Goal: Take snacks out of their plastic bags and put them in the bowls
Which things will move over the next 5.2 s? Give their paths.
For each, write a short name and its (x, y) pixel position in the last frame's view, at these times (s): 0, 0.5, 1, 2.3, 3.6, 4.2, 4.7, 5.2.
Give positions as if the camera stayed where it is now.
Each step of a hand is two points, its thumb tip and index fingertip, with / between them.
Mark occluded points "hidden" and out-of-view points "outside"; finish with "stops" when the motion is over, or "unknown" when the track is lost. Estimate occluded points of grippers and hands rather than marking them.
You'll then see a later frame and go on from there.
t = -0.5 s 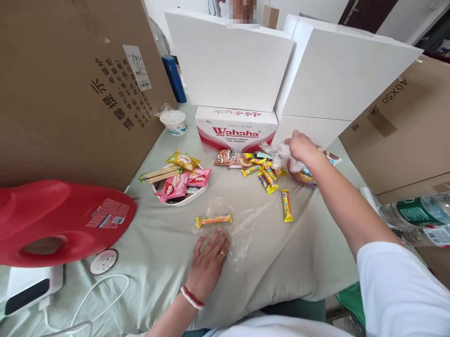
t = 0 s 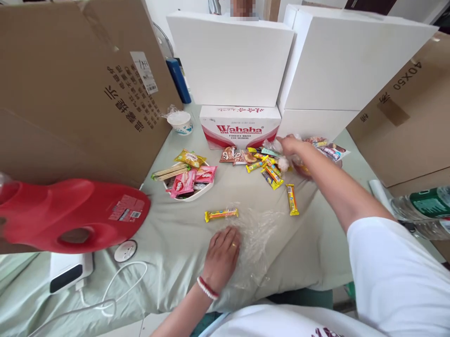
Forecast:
clear plastic film sheet: (250, 243) (255, 239) (263, 237) (271, 241) (271, 241) (271, 241) (269, 254) (268, 247)
crumpled wad of clear plastic: (278, 152) (290, 147) stops
brown snack packet: (243, 156) (243, 156) (243, 156) (240, 158) hidden (263, 228) (268, 230) (268, 230)
left hand: (237, 247)/(242, 237) (240, 239)/(239, 221) (236, 240)/(240, 231) (257, 247)/(255, 220) (258, 249)/(255, 219) (259, 252)/(253, 216) (239, 255)/(258, 238) (251, 265)/(253, 237)
right hand: (283, 150)/(278, 140) (278, 288)/(262, 274) (283, 227)/(282, 219) (238, 157)/(244, 153) unknown

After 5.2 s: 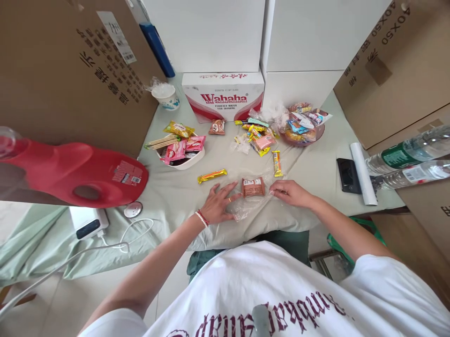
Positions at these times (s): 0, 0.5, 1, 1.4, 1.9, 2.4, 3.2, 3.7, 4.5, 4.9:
clear plastic film sheet: (253, 200) (255, 184) (240, 185) (243, 185) (255, 188) (238, 182) hidden hidden hidden hidden
brown snack packet: (253, 187) (247, 188) (243, 187) (244, 185) (250, 186) hidden hidden hidden hidden hidden
pink translucent bowl of snacks: (303, 125) (303, 125) (303, 125) (303, 125) (303, 125) (303, 125) (303, 125) (303, 125) (302, 124) (309, 136)
left hand: (239, 214)/(241, 195) (232, 184)/(226, 179) (230, 184)/(229, 186) (237, 184)/(238, 185) (246, 196)/(252, 186) (241, 196)/(247, 193) (203, 225)/(212, 217) (203, 222)/(205, 216) (283, 121)/(288, 110) (285, 135)/(284, 121)
right hand: (271, 193)/(270, 197) (262, 167)/(264, 163) (250, 186)/(243, 185) (250, 193)/(240, 191) (270, 193)/(271, 188) (235, 178)/(234, 180) unknown

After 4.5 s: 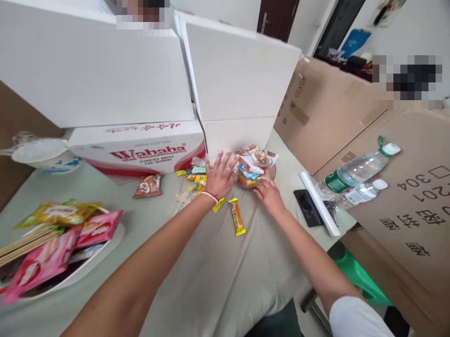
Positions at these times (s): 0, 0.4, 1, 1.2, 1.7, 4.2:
pink translucent bowl of snacks: (254, 168) (264, 179) (271, 182) (269, 186) (278, 181) (276, 127)
left hand: (233, 169)/(236, 156) (240, 179)/(237, 164) (232, 194)/(237, 170) (246, 196)/(248, 169) (230, 184)/(236, 176) (200, 190)/(203, 174)
right hand: (254, 188)/(254, 189) (269, 204)/(269, 202) (276, 210)/(276, 207) (279, 213)/(278, 210) (282, 206)/(282, 204) (214, 179)/(207, 170)

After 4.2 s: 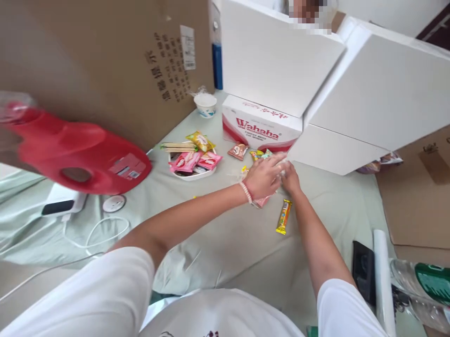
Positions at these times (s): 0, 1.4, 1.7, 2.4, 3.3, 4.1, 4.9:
white bowl of snacks: (193, 162) hidden (308, 175) stops
yellow snack pouch: (201, 141) hidden (358, 212) (338, 205) (277, 181) stops
clear plastic film sheet: hidden hidden hidden hidden (244, 224) (236, 246) (221, 260)

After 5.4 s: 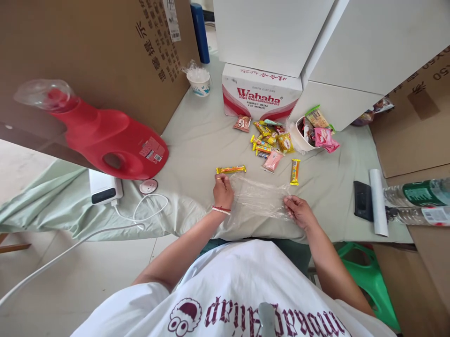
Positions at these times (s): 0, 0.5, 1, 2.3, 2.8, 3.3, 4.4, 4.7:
clear plastic film sheet: (259, 198) (269, 202) (271, 200) (268, 196) (273, 198) (264, 199) (267, 205) (267, 205)
pale pink snack packet: (273, 160) (273, 160) (273, 160) (273, 160) (273, 160) (273, 160) (289, 156) (263, 196)
left hand: (231, 175)/(228, 177) (250, 205)/(255, 194) (252, 213)/(257, 195) (247, 197)/(248, 183) (250, 202)/(248, 182) (247, 198)/(246, 180) (253, 204)/(251, 180) (250, 204)/(250, 180)
right hand: (284, 198)/(286, 202) (292, 197)/(292, 199) (264, 189)/(265, 185) (285, 205)/(285, 202) (299, 226)/(303, 230) (256, 201)/(254, 184) (287, 163)/(287, 155) (268, 202)/(266, 193)

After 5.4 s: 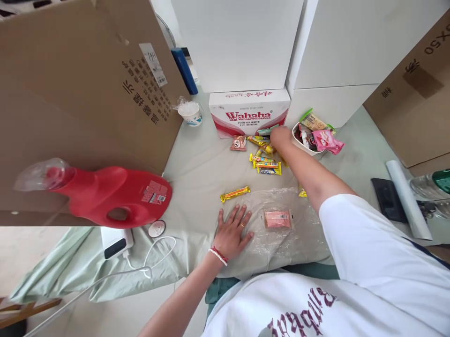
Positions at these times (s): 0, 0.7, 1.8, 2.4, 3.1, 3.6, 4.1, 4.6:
clear plastic film sheet: (278, 227) (278, 227) (278, 227) (278, 227) (281, 224) (273, 212) (271, 212) (283, 219)
red snack packet: hidden (274, 212) (275, 219) (276, 221) (281, 219) (281, 219) (282, 218) (275, 221)
left hand: (251, 232)/(251, 212) (254, 239)/(250, 211) (256, 244)/(249, 210) (258, 242)/(254, 213) (254, 248)/(254, 246) (241, 209)/(239, 205) (275, 234)/(285, 220) (260, 226)/(265, 213)
right hand: (271, 134)/(276, 135) (284, 210)/(282, 200) (279, 226)/(273, 215) (280, 227)/(270, 213) (304, 255)/(297, 249) (298, 203)/(292, 198) (276, 202)/(273, 200) (285, 227)/(271, 224)

